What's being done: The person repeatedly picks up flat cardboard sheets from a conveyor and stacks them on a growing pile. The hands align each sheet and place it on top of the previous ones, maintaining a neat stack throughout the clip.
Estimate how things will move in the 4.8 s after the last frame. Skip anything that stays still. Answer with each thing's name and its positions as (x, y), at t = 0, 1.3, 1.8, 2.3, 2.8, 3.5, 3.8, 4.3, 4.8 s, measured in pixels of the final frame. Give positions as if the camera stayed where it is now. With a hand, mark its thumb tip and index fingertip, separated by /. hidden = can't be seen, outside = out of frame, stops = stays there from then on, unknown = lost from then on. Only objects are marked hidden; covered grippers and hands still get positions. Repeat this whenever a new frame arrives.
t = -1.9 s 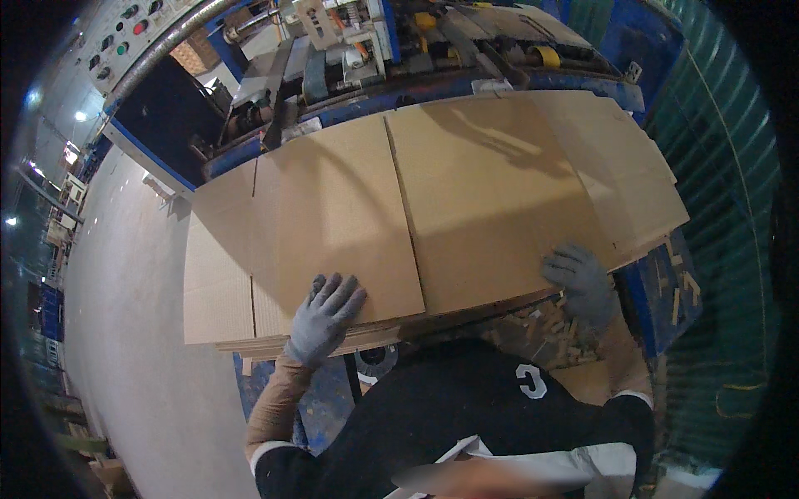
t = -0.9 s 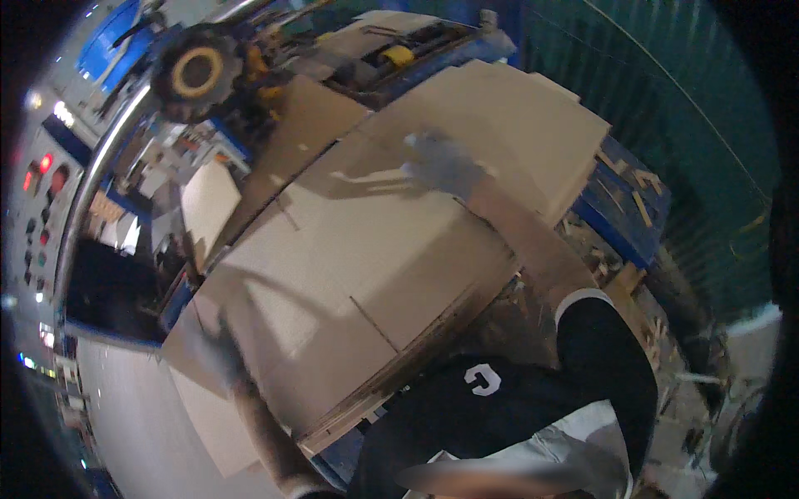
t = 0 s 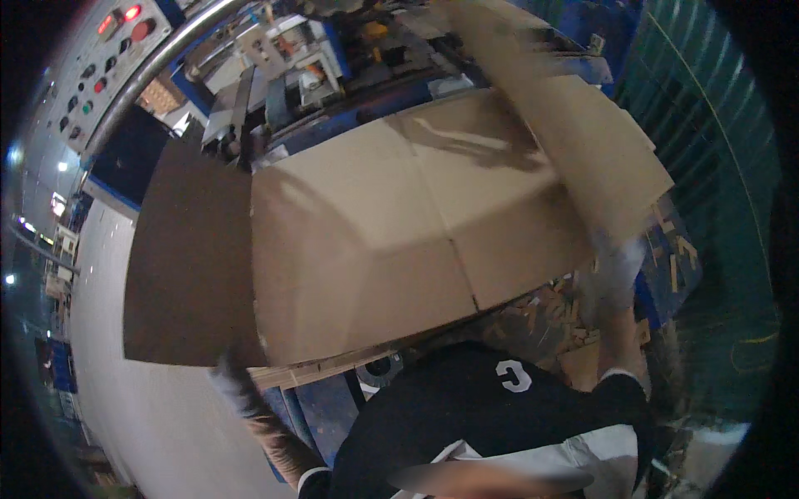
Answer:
brown cardboard sheet: (406, 225) (334, 117) (257, 81) hidden hidden hidden hidden hidden hidden
brown cardboard sheet: hidden (391, 227) (372, 229) (372, 215) (401, 219) (402, 209) (395, 206) (382, 196) (369, 111)
left hand: (222, 347)/(220, 337) (284, 203)/(257, 186) (216, 348)/(212, 360) (173, 338)/(171, 330) (323, 342)/(333, 310) (264, 266)/(263, 259) (256, 238)/(250, 238) (322, 304)/(310, 268) (279, 197)/(268, 180)
right hand: (593, 228)/(595, 202) (475, 148)/(472, 127) (634, 183)/(644, 178) (654, 159)/(652, 153) (541, 289)/(524, 276) (533, 139)/(535, 132) (509, 126)/(512, 123) (539, 247)/(534, 198) (493, 139)/(493, 117)

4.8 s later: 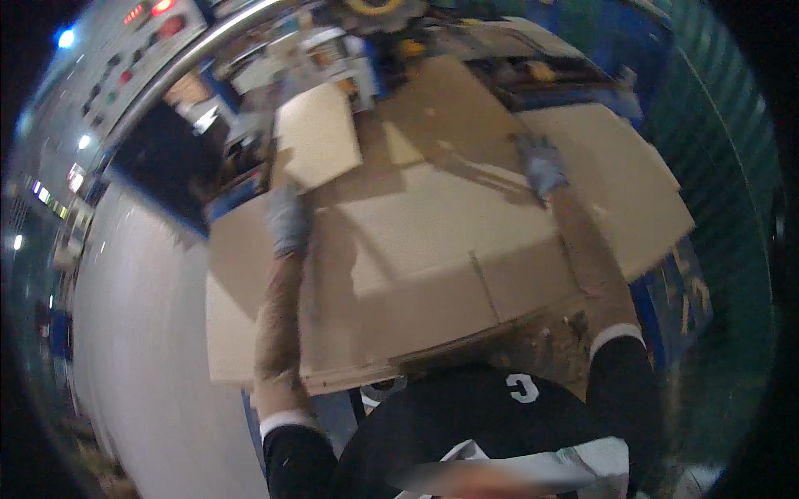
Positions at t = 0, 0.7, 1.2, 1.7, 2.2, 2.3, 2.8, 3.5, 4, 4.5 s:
brown cardboard sheet: (431, 256) (466, 235) (435, 253) (419, 247) (370, 169) (361, 159) (261, 145) hidden hidden hidden
brown cardboard sheet: hidden hidden hidden (398, 290) (398, 290) (398, 290) (350, 295) (424, 244) (437, 245) (433, 237)
left hand: (302, 209)/(292, 191) (186, 359)/(183, 363) (247, 358)/(235, 341) (337, 350)/(349, 326) (320, 223)/(316, 204) (315, 200)/(307, 187) (249, 335)/(236, 354) (224, 350)/(217, 336) (366, 351)/(383, 326) (288, 260)/(286, 255)
right hand: (520, 172)/(522, 149) (642, 226)/(653, 227) (628, 269)/(633, 248) (548, 308)/(536, 287) (500, 191)/(499, 159) (493, 180)/(492, 151) (567, 177)/(575, 159) (674, 207)/(676, 191) (545, 322)/(535, 317) (581, 189)/(582, 186)

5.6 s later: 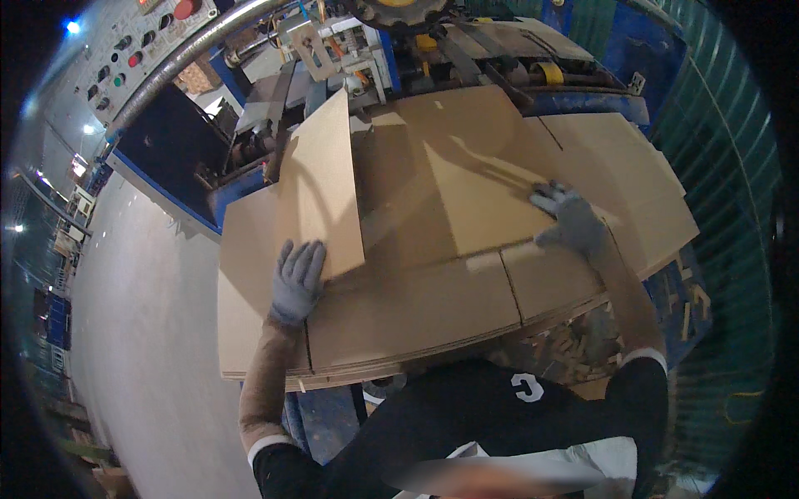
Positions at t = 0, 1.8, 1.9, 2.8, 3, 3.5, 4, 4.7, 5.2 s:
brown cardboard sheet: (431, 299) (433, 237) (433, 235) (426, 219) (425, 207) (419, 196) (420, 178) (413, 101) hidden
brown cardboard sheet: hidden (434, 323) (434, 323) (434, 323) (434, 323) (434, 323) (434, 323) (434, 323) (489, 231)
left hand: (327, 274)/(324, 245) (356, 337)/(372, 315) (355, 336)/(371, 313) (282, 221)/(281, 229) (284, 214)/(275, 218) (353, 303)/(335, 258) (328, 292)/(342, 269) (277, 234)/(250, 214) (202, 363)/(192, 363)
right hand: (541, 242)/(537, 197) (545, 311)/(535, 297) (545, 308)/(534, 295) (560, 166)/(562, 166) (553, 163)/(558, 161) (554, 265)/(551, 215) (555, 234)/(547, 191) (578, 184)/(592, 176) (641, 236)/(653, 231)

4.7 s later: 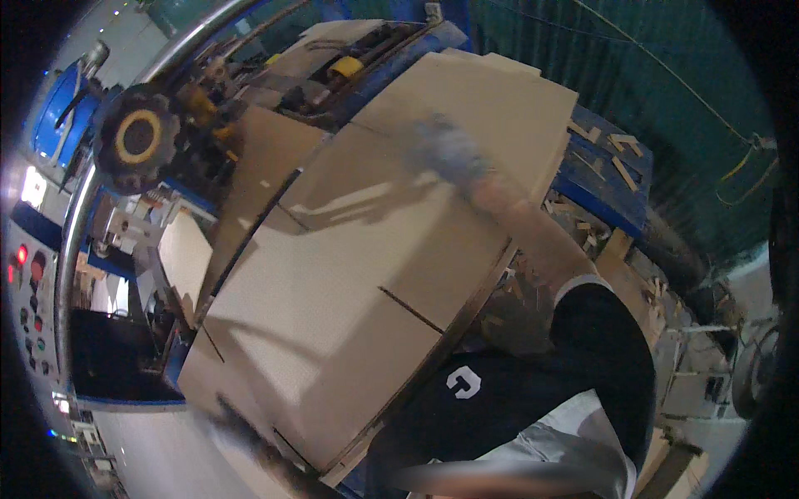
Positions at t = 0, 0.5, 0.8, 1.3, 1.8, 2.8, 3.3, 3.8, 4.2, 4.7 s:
brown cardboard sheet: (368, 256) (356, 272) (345, 301) (342, 292) (333, 285) (317, 288) (285, 257) (233, 187) hidden hidden
brown cardboard sheet: hidden hidden hidden (232, 439) (232, 439) (232, 439) (232, 439) (232, 439) (367, 255) (349, 270)
left hand: (221, 385)/(193, 384) outside outside (336, 436)/(326, 412) (277, 419)/(258, 404) (328, 410)/(281, 388) (264, 384)/(245, 365) (241, 428)/(227, 432) (277, 489)/(275, 498) outside
right hand: (424, 154)/(434, 135) (523, 144)/(532, 131) (539, 103)/(537, 92) (493, 289)/(472, 288) (438, 194)/(432, 190) (465, 244)/(437, 204) (416, 219)/(391, 184) (511, 98)/(519, 95) (565, 97)/(558, 102) (544, 122)/(554, 104)

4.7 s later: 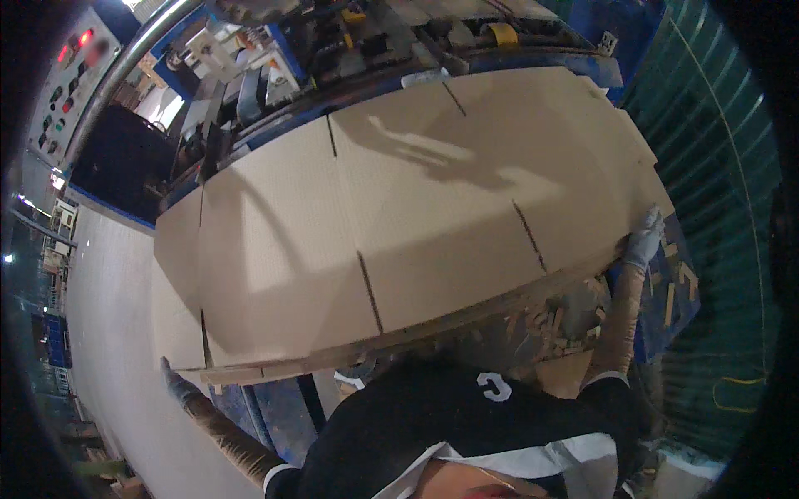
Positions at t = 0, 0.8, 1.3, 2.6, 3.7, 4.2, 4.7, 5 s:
brown cardboard sheet: (393, 212) (298, 243) (309, 270) (352, 220) (321, 109) hidden hidden hidden
brown cardboard sheet: hidden (345, 322) (345, 322) (345, 322) (345, 322) (375, 223) (327, 241) (334, 253)
left hand: (160, 357)/(162, 356) (131, 309)/(129, 298) (279, 359)/(286, 335) (222, 235)/(212, 232) (237, 213)/(211, 192) (167, 342)/(168, 351) (163, 354)/(161, 344) (234, 350)/(230, 332)
right hand: (641, 209)/(659, 203) (645, 196)/(656, 182) (474, 343)/(456, 328) (505, 153)/(514, 142) (457, 158)/(466, 129) (626, 208)/(634, 204) (661, 177)/(659, 157) (517, 302)/(522, 275)

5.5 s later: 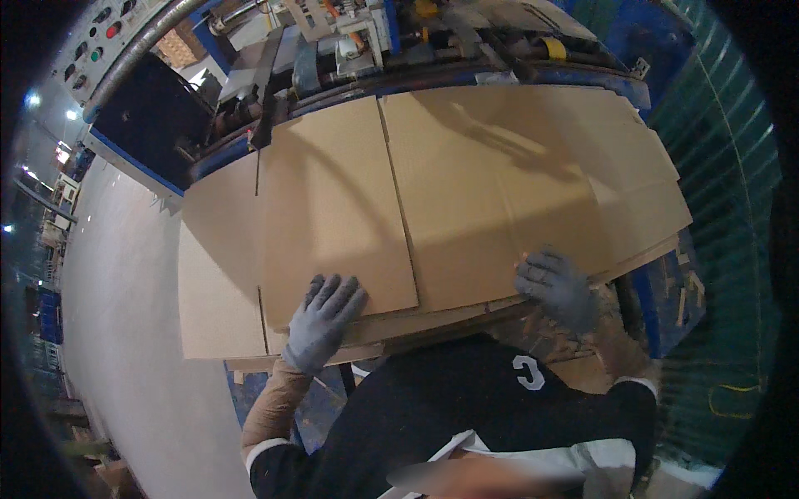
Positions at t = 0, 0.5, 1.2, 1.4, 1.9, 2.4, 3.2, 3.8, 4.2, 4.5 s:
brown cardboard sheet: (424, 200) (400, 146) (426, 38) hidden hidden hidden hidden hidden hidden hidden
brown cardboard sheet: (221, 262) (221, 262) (221, 262) (454, 203) (432, 223) (423, 205) (398, 75) hidden hidden hidden
brown cardboard sheet: hidden hidden hidden hidden hidden (218, 266) (218, 266) (438, 206) (419, 232) (437, 210)
left hand: (339, 318)/(359, 291) (316, 243)/(322, 216) (191, 314)/(187, 318) (181, 344)/(179, 341) (230, 333)/(223, 319) (342, 323)/(359, 291) (267, 205)/(237, 190) (184, 342)/(178, 341) (264, 340)/(256, 316) (339, 325)/(360, 298)
right hand: (534, 294)/(522, 284) (511, 224)/(506, 184) (637, 216)/(655, 218) (662, 218)/(665, 212) (654, 246)/(662, 226) (537, 282)/(523, 266) (551, 161)/(564, 140) (672, 210)/(672, 203) (599, 291)/(602, 273) (534, 294)/(524, 281)

